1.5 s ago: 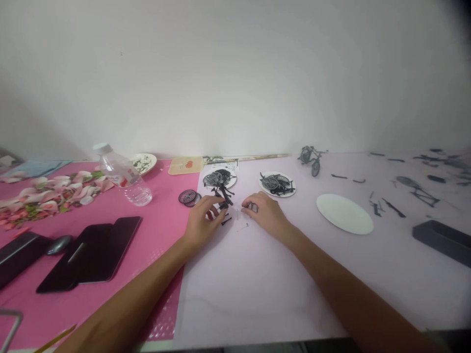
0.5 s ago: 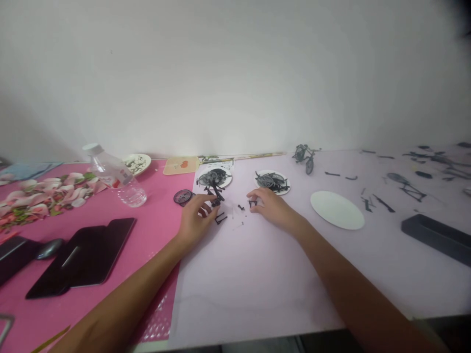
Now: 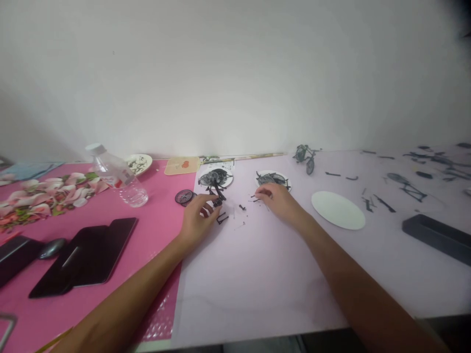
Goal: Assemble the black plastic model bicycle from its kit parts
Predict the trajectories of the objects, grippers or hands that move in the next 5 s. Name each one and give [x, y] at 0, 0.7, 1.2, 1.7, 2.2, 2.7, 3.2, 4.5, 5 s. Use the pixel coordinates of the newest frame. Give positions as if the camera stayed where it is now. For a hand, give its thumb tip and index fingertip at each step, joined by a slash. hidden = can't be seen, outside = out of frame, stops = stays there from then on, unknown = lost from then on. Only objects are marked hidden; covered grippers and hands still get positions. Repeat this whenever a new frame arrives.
black model bicycle frame: [218, 192] [218, 193] [218, 192] [218, 193] [217, 193] [203, 180] [198, 178] [207, 185] [215, 188]
small black pedal crank: [242, 207] [242, 207] [242, 207] [242, 207] [242, 207] [242, 207] [242, 207] [244, 200] [247, 194]
left hand: [220, 206]/[219, 199] [220, 207]/[219, 200] [220, 206]/[219, 200] [220, 207]/[219, 200] [220, 207]/[218, 199] [208, 196]/[204, 187] [200, 191]/[200, 184] [206, 197]/[207, 190] [212, 202]/[214, 194]
right hand: [258, 194]/[255, 196] [259, 202]/[259, 199] [262, 202]/[261, 201] [262, 202]/[259, 204] [261, 201]/[258, 202] [263, 189]/[263, 186] [262, 195]/[262, 195] [246, 200]/[246, 202] [248, 195]/[246, 194]

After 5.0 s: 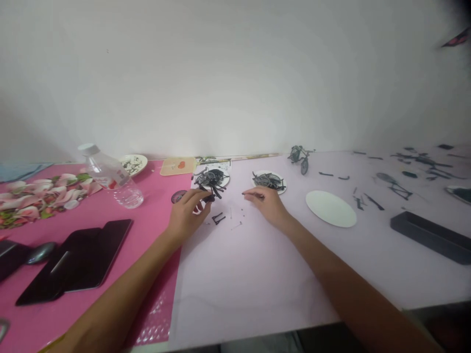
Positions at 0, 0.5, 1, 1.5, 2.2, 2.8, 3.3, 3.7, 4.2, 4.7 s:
black model bicycle frame: [212, 188] [225, 197] [226, 199] [227, 200] [227, 198] [230, 198] [217, 190] [207, 186] [204, 186] [209, 204]
left hand: [209, 202]/[212, 195] [220, 211]/[223, 202] [219, 213]/[224, 204] [218, 212]/[223, 204] [220, 211]/[222, 204] [220, 211]/[225, 204] [216, 204]/[215, 196] [207, 193]/[203, 188] [202, 188]/[202, 189] [207, 193]/[197, 205]
right hand: [245, 195]/[243, 194] [234, 201]/[232, 210] [232, 202]/[232, 211] [239, 193]/[235, 206] [239, 195]/[235, 207] [239, 194]/[235, 208] [246, 198]/[246, 200] [261, 197]/[260, 200] [248, 207]/[247, 210] [259, 187]/[257, 189]

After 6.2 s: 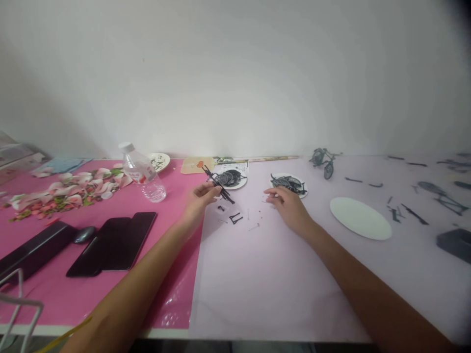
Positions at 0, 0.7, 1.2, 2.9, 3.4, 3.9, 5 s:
black model bicycle frame: [219, 186] [236, 197] [247, 196] stops
left hand: [220, 188]/[216, 186] [238, 203]/[232, 196] [215, 212]/[217, 205] [94, 240]/[87, 245] [91, 242]/[90, 242] [93, 241]/[86, 242] [248, 211]/[244, 206]
right hand: [269, 197]/[264, 194] [250, 210]/[250, 205] [247, 211]/[252, 212] [248, 210]/[253, 211] [248, 210]/[252, 211] stops

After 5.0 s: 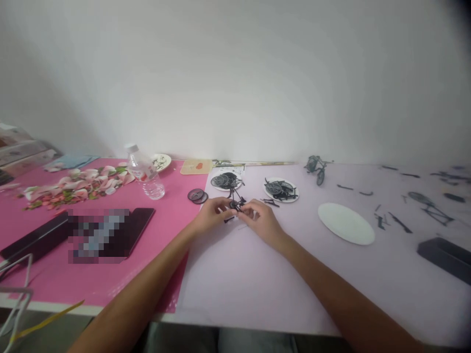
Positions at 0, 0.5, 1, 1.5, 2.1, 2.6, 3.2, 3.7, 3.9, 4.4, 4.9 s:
black model bicycle frame: [236, 197] [220, 187] [210, 181] [205, 180] [205, 180] [213, 186] [213, 185] [216, 188] [217, 188] [222, 190] [223, 191]
left hand: [238, 210]/[236, 206] [223, 196]/[218, 195] [213, 191]/[209, 187] [212, 190]/[207, 185] [212, 189]/[209, 183] [216, 189]/[212, 185] [216, 190]/[212, 186] [220, 195]/[214, 188] [223, 198]/[217, 190] [225, 203]/[224, 196] [226, 204]/[225, 198]
right hand: [237, 213]/[241, 213] [271, 190]/[268, 187] [277, 190]/[273, 194] [268, 202]/[266, 204] [257, 203]/[252, 203] [236, 224]/[230, 220] [237, 219]/[233, 218] [254, 204]/[248, 203] [252, 202]/[246, 204] [248, 202]/[244, 205] [248, 203]/[244, 205]

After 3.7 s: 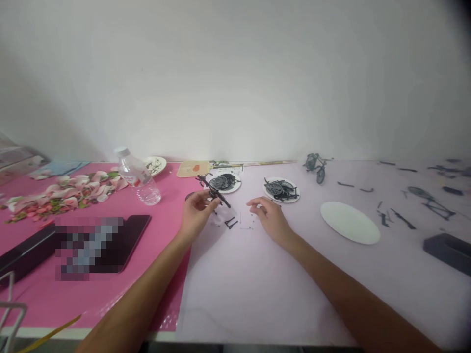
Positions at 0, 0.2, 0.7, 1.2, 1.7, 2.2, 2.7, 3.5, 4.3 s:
black U-shaped kickstand piece: [231, 223] [231, 223] [231, 223] [231, 223] [231, 223] [231, 223] [236, 215] [251, 204] hidden
left hand: [219, 199]/[213, 192] [223, 202]/[215, 194] [225, 208]/[223, 200] [225, 208]/[224, 202] [220, 203]/[219, 196] [219, 203]/[219, 195] [219, 203]/[220, 196] [222, 205]/[220, 197] [214, 194]/[210, 192]
right hand: [254, 207]/[248, 206] [253, 205]/[246, 208] [249, 206]/[245, 208] [249, 206]/[245, 208] [253, 207]/[249, 204] [239, 225]/[235, 224] [241, 222]/[238, 223] [241, 220]/[240, 211] [247, 211]/[244, 206]

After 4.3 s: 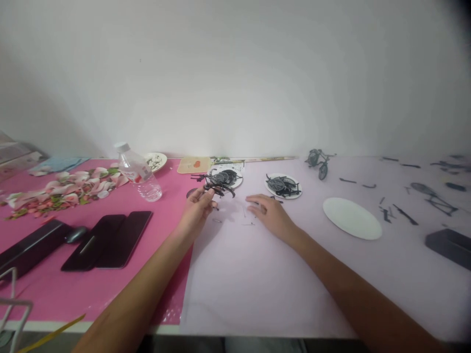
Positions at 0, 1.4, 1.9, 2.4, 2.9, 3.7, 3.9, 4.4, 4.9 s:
black model bicycle frame: [213, 185] [187, 173] [188, 172] [180, 170] [175, 166] [187, 174] [192, 176] [212, 187] [216, 188]
black spoked model wheel: [194, 194] [194, 194] [194, 194] [194, 194] [191, 194] [212, 193] [218, 196] [239, 193] [236, 199]
left hand: [216, 190]/[212, 188] [194, 180]/[186, 174] [194, 182]/[190, 175] [188, 180]/[183, 172] [184, 177]/[179, 170] [192, 177]/[186, 172] [197, 181]/[192, 175] [216, 192]/[210, 186] [221, 194]/[215, 189]
right hand: [249, 207]/[246, 202] [264, 192]/[262, 195] [261, 194]/[259, 197] [255, 198]/[253, 198] [197, 204]/[195, 191] [210, 196]/[210, 194] [229, 196]/[227, 195] [249, 200]/[249, 201] [245, 205]/[247, 207]

